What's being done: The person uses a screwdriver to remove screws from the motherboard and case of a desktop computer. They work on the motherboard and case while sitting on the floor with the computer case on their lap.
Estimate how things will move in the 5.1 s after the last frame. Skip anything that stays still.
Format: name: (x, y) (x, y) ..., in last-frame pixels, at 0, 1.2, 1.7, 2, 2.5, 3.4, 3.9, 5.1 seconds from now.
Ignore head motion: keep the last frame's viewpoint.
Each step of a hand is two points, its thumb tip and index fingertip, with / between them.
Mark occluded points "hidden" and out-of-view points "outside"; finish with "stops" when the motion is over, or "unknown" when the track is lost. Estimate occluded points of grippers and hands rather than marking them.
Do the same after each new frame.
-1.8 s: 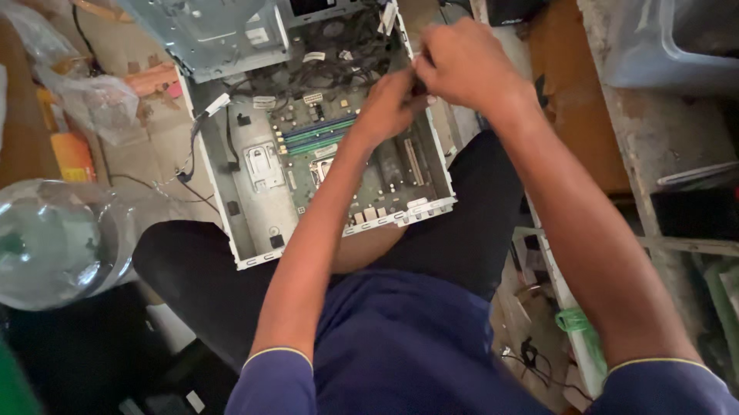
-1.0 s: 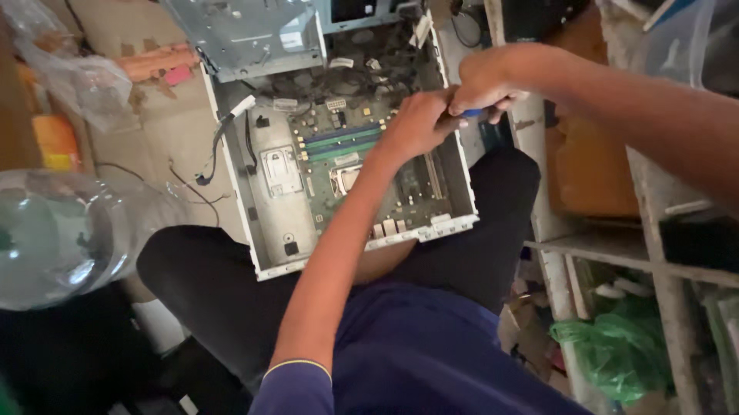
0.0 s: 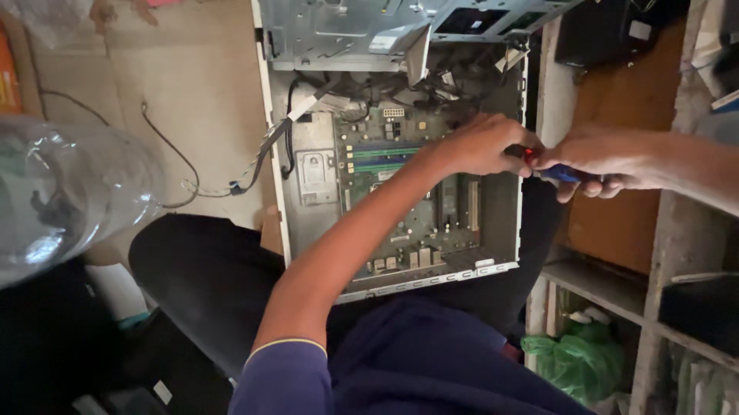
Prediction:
screwdriver with blue and red handle: (533, 160) (527, 166) (549, 142) (545, 130) (542, 134) (538, 142) (531, 136) (535, 137)
left hand: (523, 176)/(539, 154) (502, 151)/(510, 147) (525, 158)/(540, 131) (513, 155)/(536, 134) (521, 149)/(530, 131) (522, 154)/(532, 127) (510, 150)/(512, 131) (512, 152)/(521, 134)
right hand: (545, 163)/(548, 181) (535, 183)/(556, 155) (543, 126)/(573, 123) (534, 132)/(586, 125) (547, 133)/(587, 120) (548, 162)/(577, 132) (540, 144)/(579, 134) (537, 157)/(583, 132)

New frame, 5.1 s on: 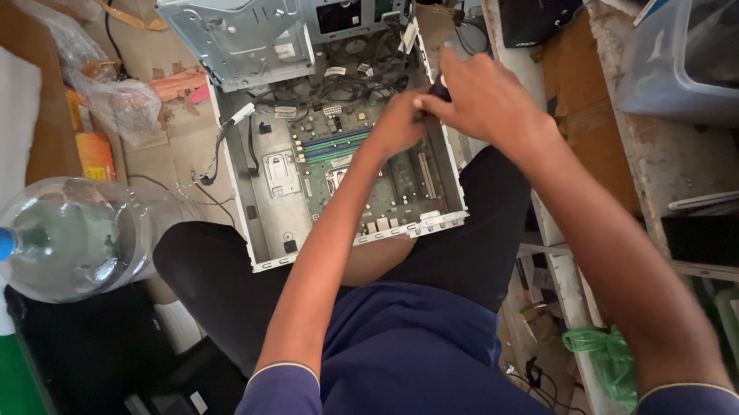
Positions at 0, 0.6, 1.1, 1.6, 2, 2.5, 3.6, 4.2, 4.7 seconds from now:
right hand: (423, 102)/(456, 72) (430, 105)/(454, 70) (437, 101)/(447, 59) (439, 104)/(442, 70) (426, 95)/(463, 74) (429, 96)/(460, 64) (426, 108)/(448, 68) (430, 113)/(442, 67) (441, 106)/(438, 81)

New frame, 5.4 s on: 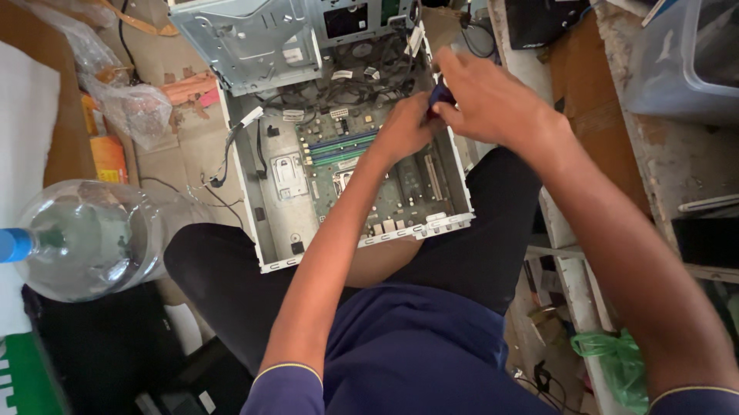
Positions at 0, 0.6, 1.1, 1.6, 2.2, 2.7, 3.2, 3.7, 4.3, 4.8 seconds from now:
right hand: (436, 106)/(443, 68) (434, 106)/(441, 69) (444, 105)/(435, 80) (442, 107)/(435, 82) (437, 102)/(441, 72) (441, 104)/(444, 74) (425, 99)/(452, 72) (429, 106)/(453, 73) (439, 107)/(446, 68) (448, 101)/(444, 66)

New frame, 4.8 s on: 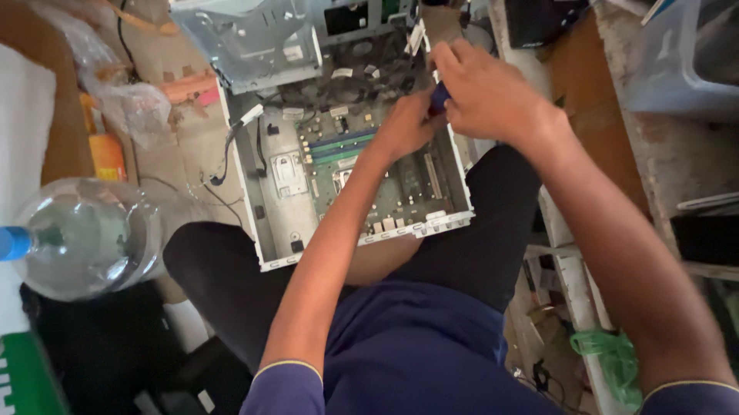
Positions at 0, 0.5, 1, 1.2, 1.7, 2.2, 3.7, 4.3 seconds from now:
screwdriver with blue and red handle: (438, 100) (438, 103) (441, 100) (440, 100) (438, 101) (440, 100) (428, 100) (349, 136)
left hand: (442, 120)/(438, 106) (446, 120)/(437, 108) (446, 120)/(441, 106) (446, 120)/(439, 106) (445, 120)/(437, 110) (446, 120)/(441, 109) (435, 121)/(433, 103) (373, 131)/(364, 116)
right hand: (449, 98)/(446, 63) (444, 100)/(450, 72) (436, 97)/(462, 74) (455, 95)/(445, 66) (444, 99)/(439, 69) (438, 100)/(458, 75) (458, 95)/(462, 71) (428, 135)/(432, 137)

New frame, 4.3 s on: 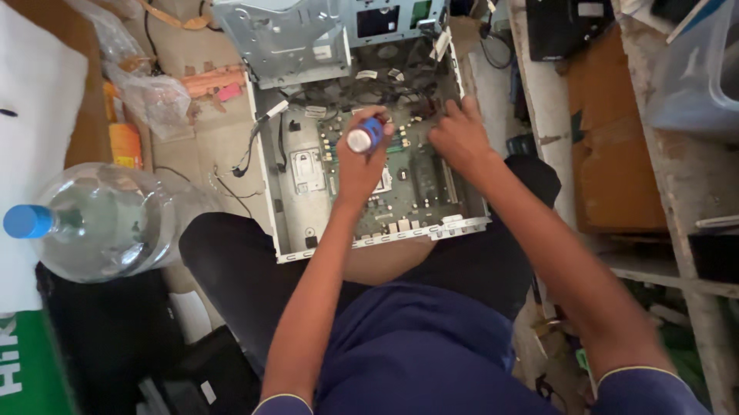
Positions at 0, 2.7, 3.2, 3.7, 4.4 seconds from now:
screwdriver with blue and red handle: (368, 133) (390, 148) (409, 161) (489, 154) (468, 161)
left hand: (392, 128)/(385, 114) (403, 143)/(393, 119) (403, 164)/(407, 136) (362, 151)/(358, 142) (296, 132)/(312, 109)

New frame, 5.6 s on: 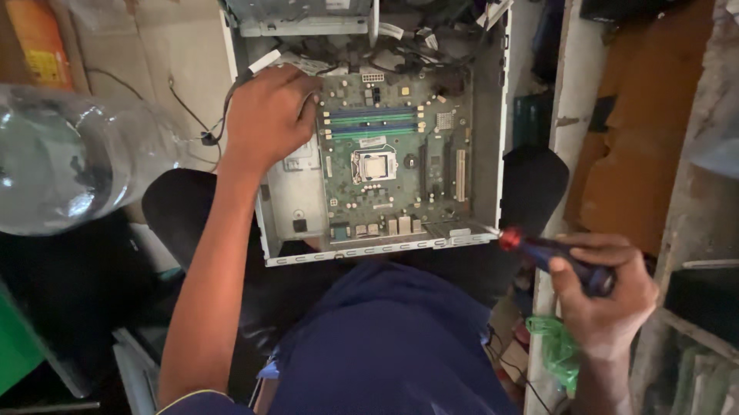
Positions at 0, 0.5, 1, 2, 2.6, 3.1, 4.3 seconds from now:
screwdriver with blue and red handle: (525, 246) (465, 233) (463, 234) (458, 240) (451, 245) (458, 249) (457, 256)
left hand: (310, 99)/(317, 86) (315, 103)/(317, 89) (314, 102)/(317, 88) (314, 105)/(318, 89) (417, 222)/(442, 195) (447, 257)/(464, 239) (450, 261)/(464, 244)
right hand: (552, 255)/(579, 257) (471, 245)/(493, 236) (471, 242)/(492, 233) (458, 255)/(477, 246) (445, 259)/(472, 250) (444, 257)/(476, 257) (460, 284)/(459, 258)

